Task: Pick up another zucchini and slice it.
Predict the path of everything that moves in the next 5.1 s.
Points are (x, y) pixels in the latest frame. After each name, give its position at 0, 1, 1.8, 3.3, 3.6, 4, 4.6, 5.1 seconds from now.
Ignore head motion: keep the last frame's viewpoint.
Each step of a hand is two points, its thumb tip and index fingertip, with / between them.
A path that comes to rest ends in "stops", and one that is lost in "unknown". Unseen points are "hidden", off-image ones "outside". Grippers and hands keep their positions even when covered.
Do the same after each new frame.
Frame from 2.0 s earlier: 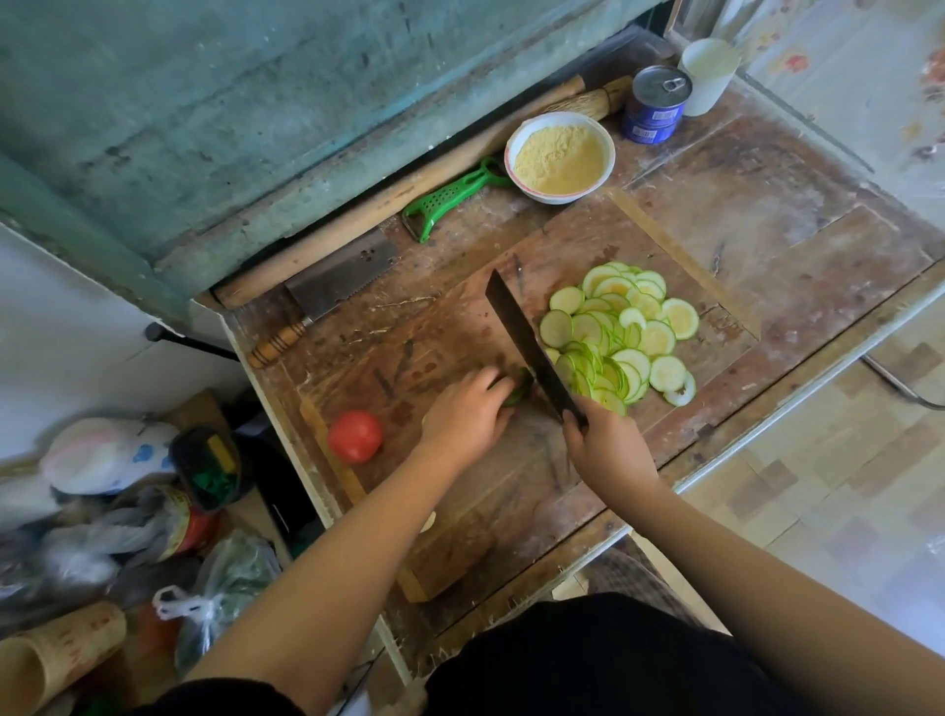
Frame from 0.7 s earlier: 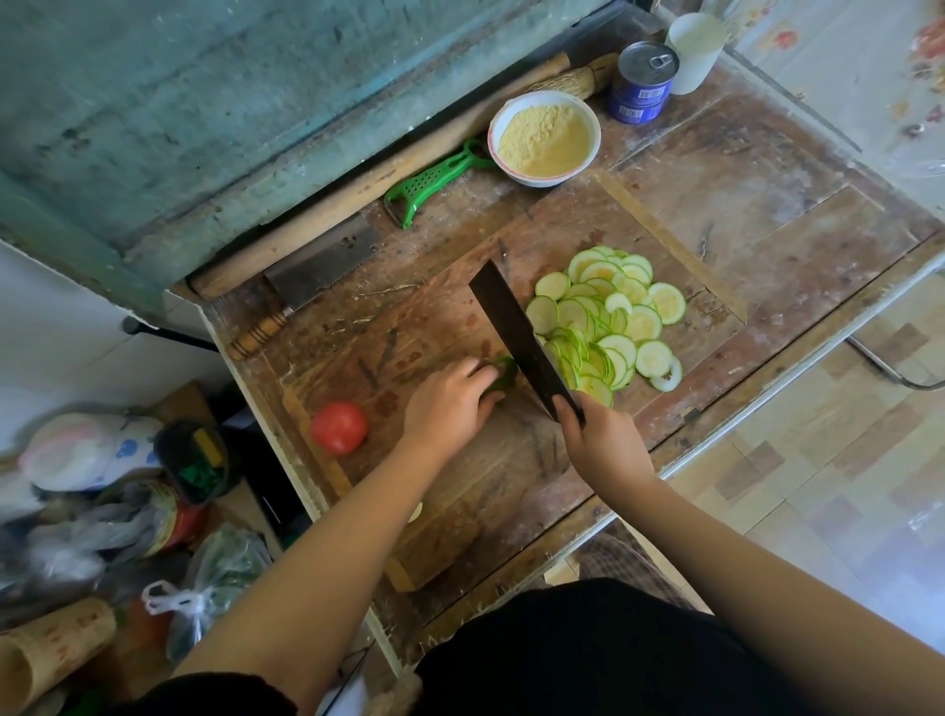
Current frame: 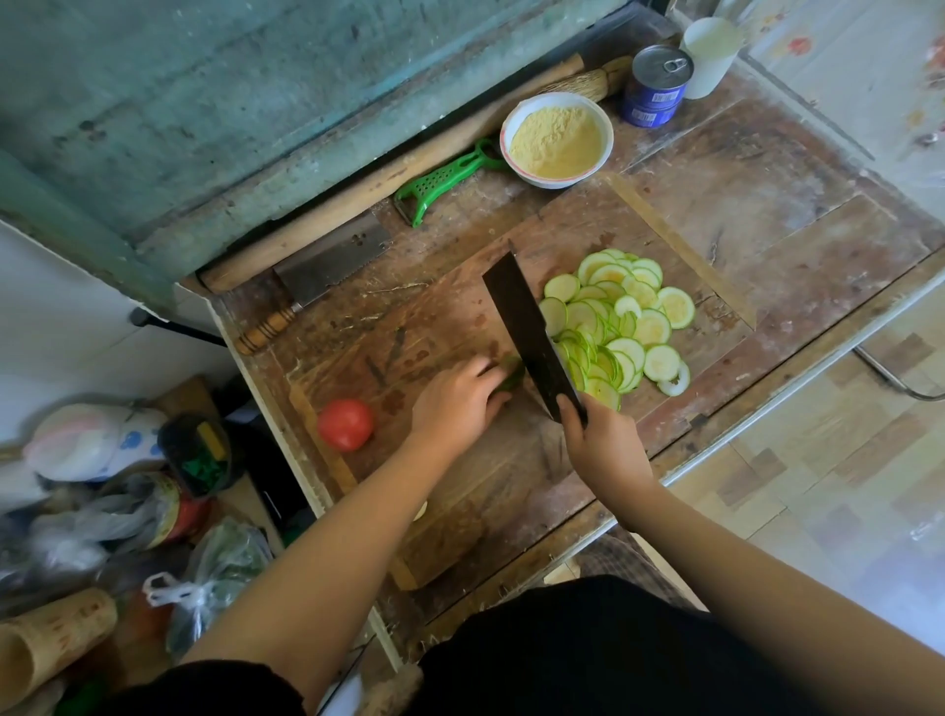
dark-bladed cleaver: (527, 329) (527, 332) (527, 328) (513, 324) (509, 329) (512, 315) (510, 322) (510, 325)
right hand: (561, 398)/(562, 408) (560, 403)/(561, 416) (566, 392)/(568, 411) (550, 383)/(559, 408) stops

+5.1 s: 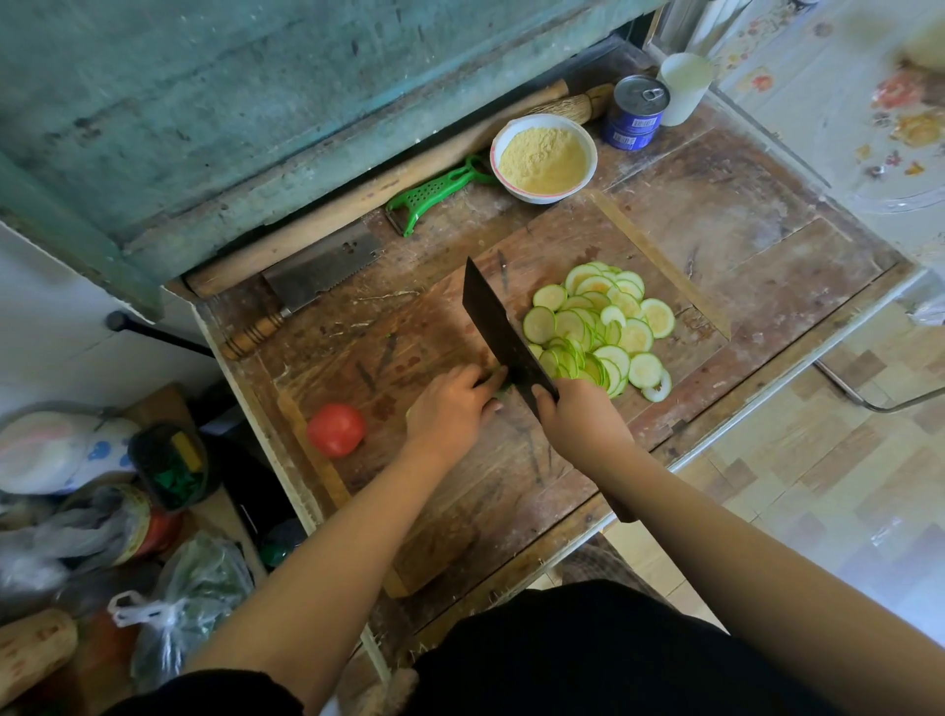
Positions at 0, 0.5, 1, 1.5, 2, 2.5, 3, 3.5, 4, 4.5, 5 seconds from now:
left hand: (494, 407)/(496, 372) (494, 407)/(494, 359) (493, 409)/(494, 364) (498, 398)/(494, 350) (498, 397)/(493, 350) (495, 405)/(492, 377) stops

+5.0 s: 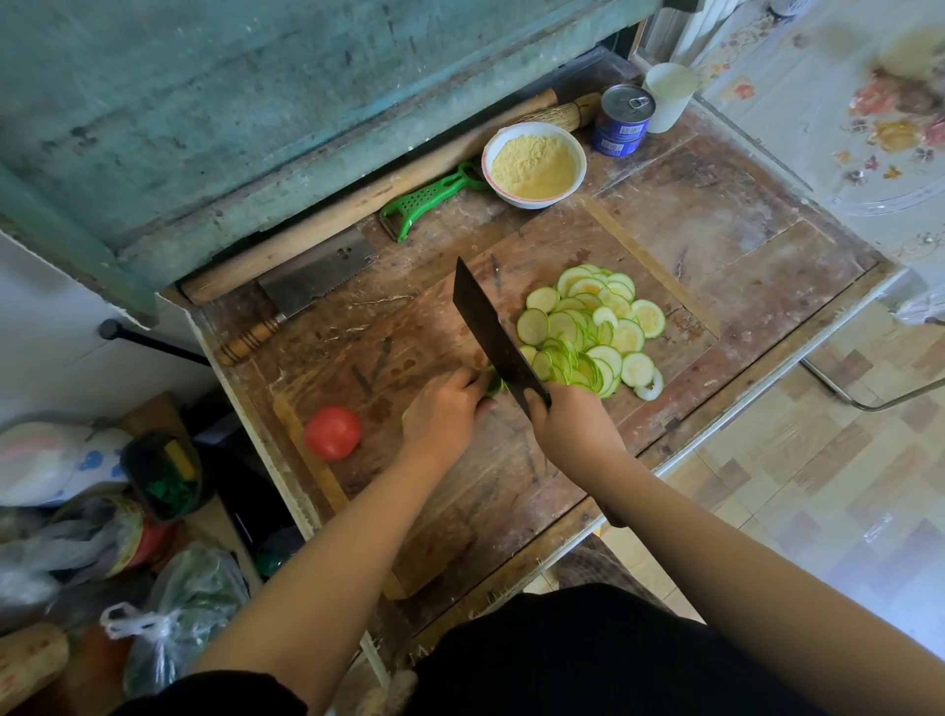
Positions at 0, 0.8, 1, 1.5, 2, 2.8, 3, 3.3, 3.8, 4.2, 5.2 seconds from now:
right hand: (530, 388)/(542, 419) (527, 386)/(537, 416) (524, 385)/(534, 410) (526, 386)/(532, 413) (524, 386)/(533, 413) (525, 390)/(531, 415) (526, 389)/(534, 417) (525, 390)/(535, 420) (521, 391)/(531, 419) (525, 391)/(531, 420) (521, 387)/(524, 410)

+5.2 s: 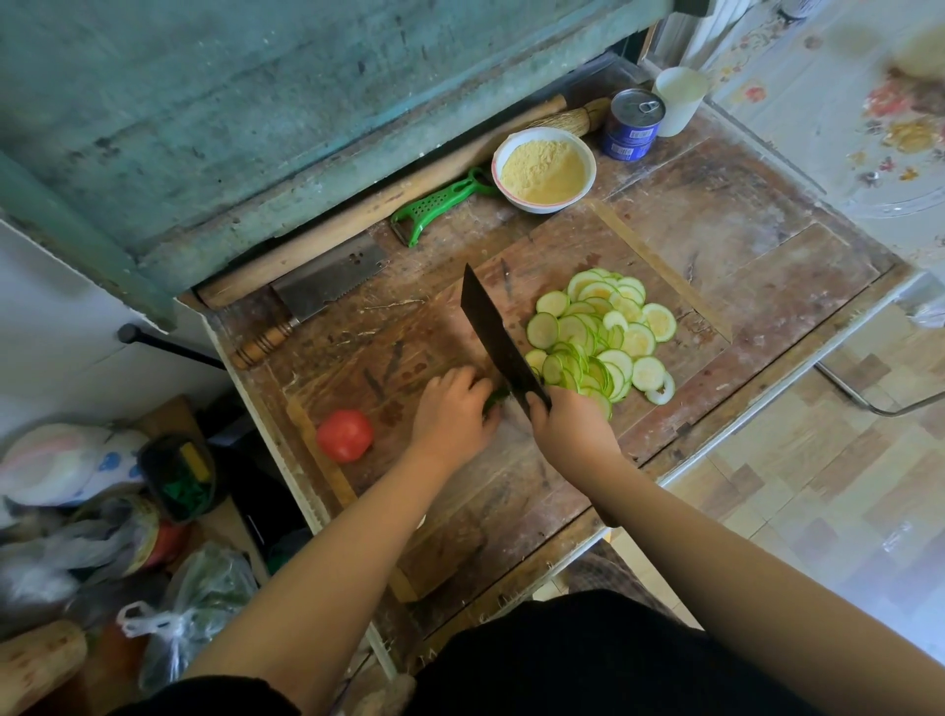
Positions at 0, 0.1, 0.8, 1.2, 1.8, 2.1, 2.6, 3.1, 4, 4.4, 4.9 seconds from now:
left hand: (492, 405)/(488, 392) (488, 410)/(488, 392) (491, 406)/(489, 381) (491, 406)/(488, 382) (484, 417)/(485, 381) (493, 406)/(489, 381) (487, 412)/(485, 380) (487, 414)/(486, 380) (488, 411)/(483, 380) (488, 414)/(484, 382) (481, 409)/(476, 356)

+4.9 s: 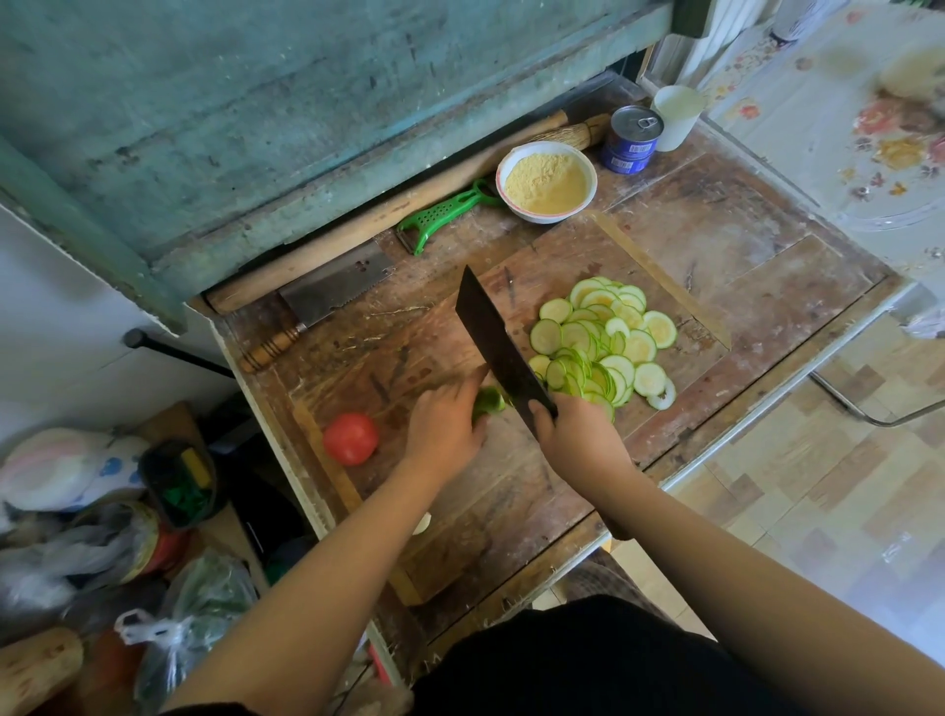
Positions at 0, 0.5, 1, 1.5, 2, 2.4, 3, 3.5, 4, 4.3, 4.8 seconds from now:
dark-bladed cleaver: (498, 343) (497, 350) (489, 354) (490, 347) (488, 354) (490, 351) (490, 352) (486, 356) (489, 352) (488, 351) (478, 351)
right hand: (535, 398)/(538, 418) (531, 404)/(540, 429) (521, 407)/(529, 433) (525, 403)/(530, 426) (522, 406)/(529, 430) (524, 406)/(532, 432) (526, 408)/(537, 435) (518, 407)/(526, 433) (525, 404)/(535, 434) (523, 405)/(536, 434) (510, 400)/(520, 425)

